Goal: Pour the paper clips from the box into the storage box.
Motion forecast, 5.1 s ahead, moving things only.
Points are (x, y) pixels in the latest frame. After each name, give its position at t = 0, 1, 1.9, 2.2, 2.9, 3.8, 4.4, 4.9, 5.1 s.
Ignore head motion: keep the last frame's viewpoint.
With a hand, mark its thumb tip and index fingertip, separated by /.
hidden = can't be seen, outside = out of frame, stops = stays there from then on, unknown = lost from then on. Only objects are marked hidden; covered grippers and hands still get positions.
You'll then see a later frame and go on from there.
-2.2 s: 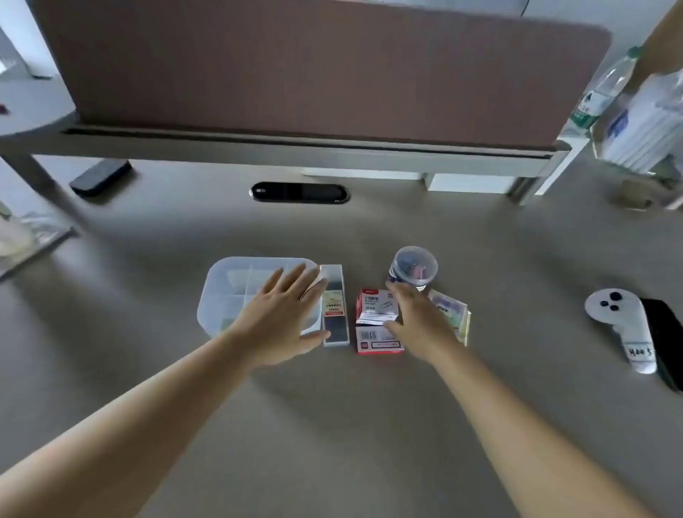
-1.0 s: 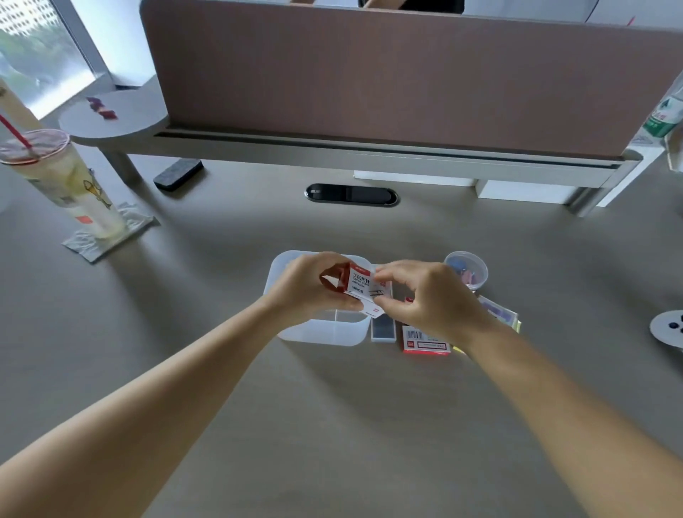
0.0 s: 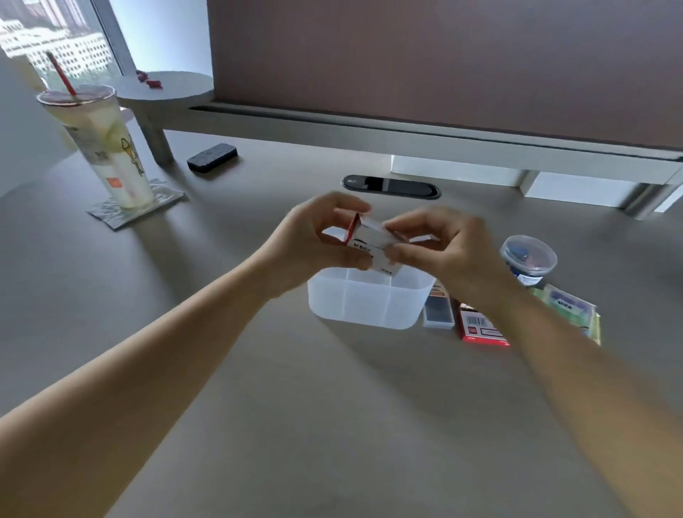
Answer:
red and white paper clip box: (374, 242) (323, 322) (309, 236) (318, 220) (338, 226) (337, 232) (338, 232) (336, 238) (335, 238)
left hand: (368, 266)/(372, 212) (320, 343)/(318, 305) (301, 257)/(303, 214) (308, 238)/(312, 194) (328, 235)/(338, 200) (324, 243)/(328, 218) (326, 241)/(328, 218) (328, 246)/(325, 227) (325, 246)/(324, 228)
right hand: (378, 249)/(380, 229) (333, 315)/(324, 327) (306, 216)/(316, 211) (324, 207)/(325, 212) (348, 231)/(340, 224) (342, 248)/(339, 246) (340, 263)/(331, 240) (336, 270)/(328, 249) (335, 269)/(328, 248)

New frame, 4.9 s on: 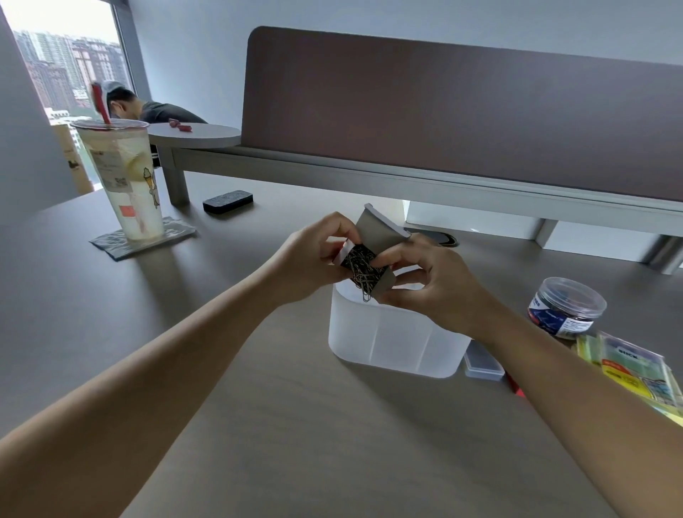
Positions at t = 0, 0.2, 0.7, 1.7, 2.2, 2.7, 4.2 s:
left hand: (355, 272)/(357, 246) (353, 272)/(355, 247) (348, 273)/(355, 249) (328, 278)/(350, 246) (337, 278)/(356, 247) stops
right hand: (369, 295)/(365, 264) (367, 294)/(364, 264) (371, 296)/(361, 263) (373, 289)/(357, 258) (381, 290)/(362, 256) (377, 293)/(357, 262) (385, 293)/(358, 255)

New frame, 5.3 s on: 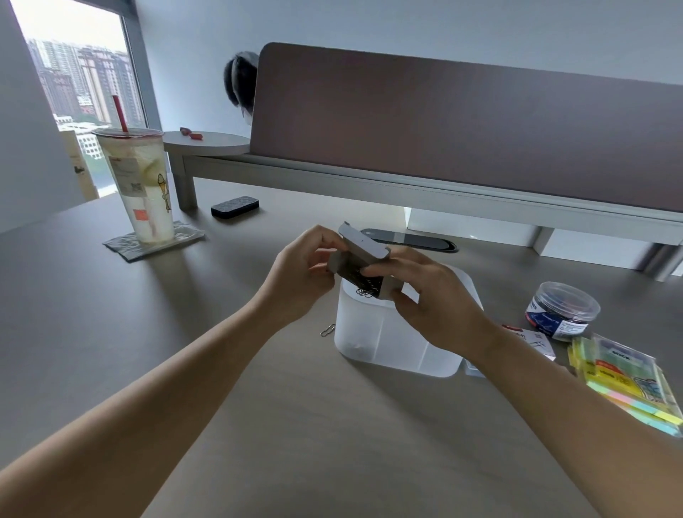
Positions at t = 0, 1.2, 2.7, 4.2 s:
red and white paper clip box: (362, 264) (365, 258) (248, 319) (248, 325)
single metal paper clip: (328, 330) (328, 330) (328, 330) (338, 364)
left hand: (324, 277)/(346, 253) (331, 273)/(346, 252) (252, 336)/(246, 318) (234, 324)/(222, 281)
right hand: (395, 292)/(362, 268) (389, 289)/(365, 246) (332, 352)/(319, 312) (339, 359)/(342, 359)

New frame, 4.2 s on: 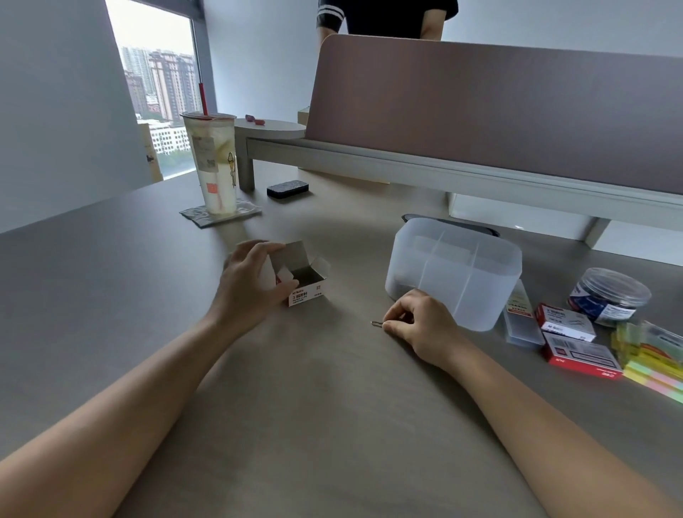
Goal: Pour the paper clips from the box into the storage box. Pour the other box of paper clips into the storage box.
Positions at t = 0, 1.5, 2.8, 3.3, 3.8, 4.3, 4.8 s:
red and white paper clip box: (566, 323) (566, 323) (566, 323) (565, 321) (509, 358) (459, 346) (446, 355)
single metal paper clip: (378, 324) (457, 249) hidden hidden hidden hidden hidden
left hand: (290, 278)/(282, 241) (407, 289)/(411, 232) (471, 413)/(420, 320) (480, 418)/(425, 320) (489, 401)/(474, 330) (441, 352)/(443, 328) (435, 357)/(441, 328)
right hand: (379, 318)/(381, 319) (462, 245)/(451, 240) (565, 352)/(576, 323) (561, 324)/(577, 290) (504, 360)/(534, 324) (472, 353)/(467, 340) (453, 361)/(440, 327)

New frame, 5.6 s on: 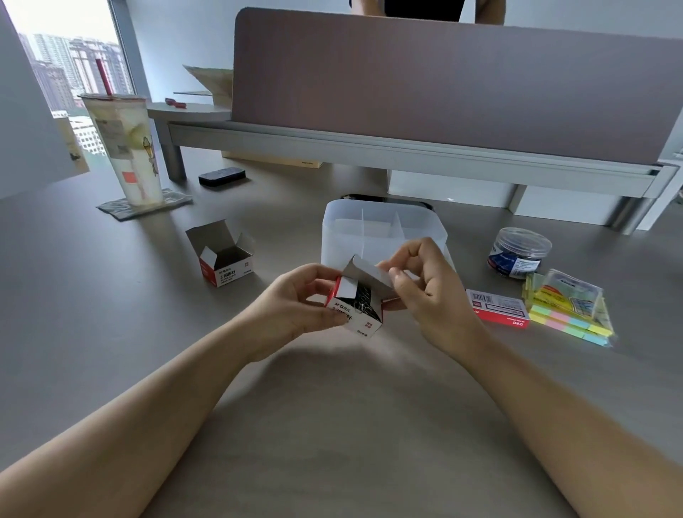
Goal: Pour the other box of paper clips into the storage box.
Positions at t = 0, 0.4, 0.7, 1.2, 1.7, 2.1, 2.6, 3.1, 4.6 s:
red and white paper clip box: (359, 302) (351, 289) (352, 290) (350, 288) (338, 208) (345, 186) (357, 195) (355, 201) (351, 202)
left hand: (342, 319)/(350, 283) (336, 303)/(342, 276) (338, 310)/(345, 272) (340, 311)/(348, 253) (328, 218)/(338, 177) (338, 187)/(348, 158) (346, 201)/(360, 167) (346, 210)/(358, 169) (339, 215)/(347, 171)
right hand: (385, 268)/(390, 265) (371, 269)/(389, 268) (371, 265)/(365, 261) (348, 266)/(357, 258) (364, 191)/(344, 184) (361, 179)/(352, 162) (363, 204)/(355, 170) (358, 226)/(353, 178) (349, 231)/(348, 182)

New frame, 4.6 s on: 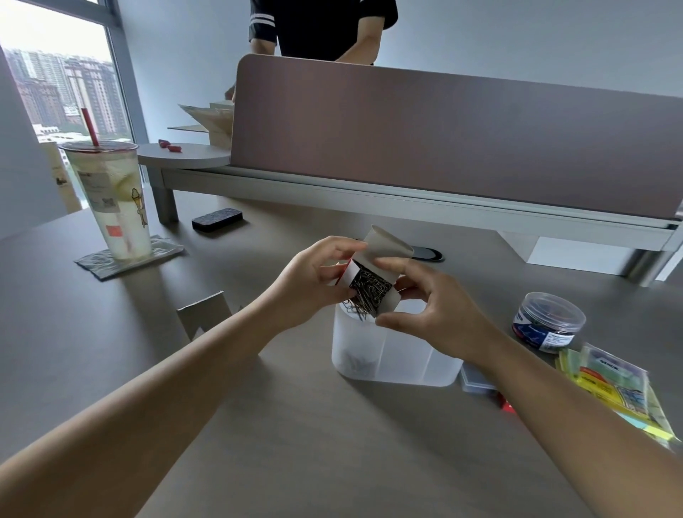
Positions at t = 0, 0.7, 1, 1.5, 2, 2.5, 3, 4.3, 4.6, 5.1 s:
left hand: (355, 292)/(366, 247) (349, 294)/(362, 251) (354, 296)/(365, 249) (359, 297)/(364, 247) (356, 295)/(365, 248) (358, 297)/(369, 249) (352, 292)/(362, 248) (349, 292)/(361, 251) (348, 286)/(363, 247) (338, 290)/(346, 251)
right hand: (369, 317)/(366, 256) (369, 314)/(362, 255) (370, 314)/(362, 255) (373, 309)/(367, 251) (367, 313)/(362, 254) (371, 311)/(365, 255) (368, 313)/(359, 259) (366, 317)/(355, 266) (363, 311)/(359, 262) (368, 317)/(352, 273)

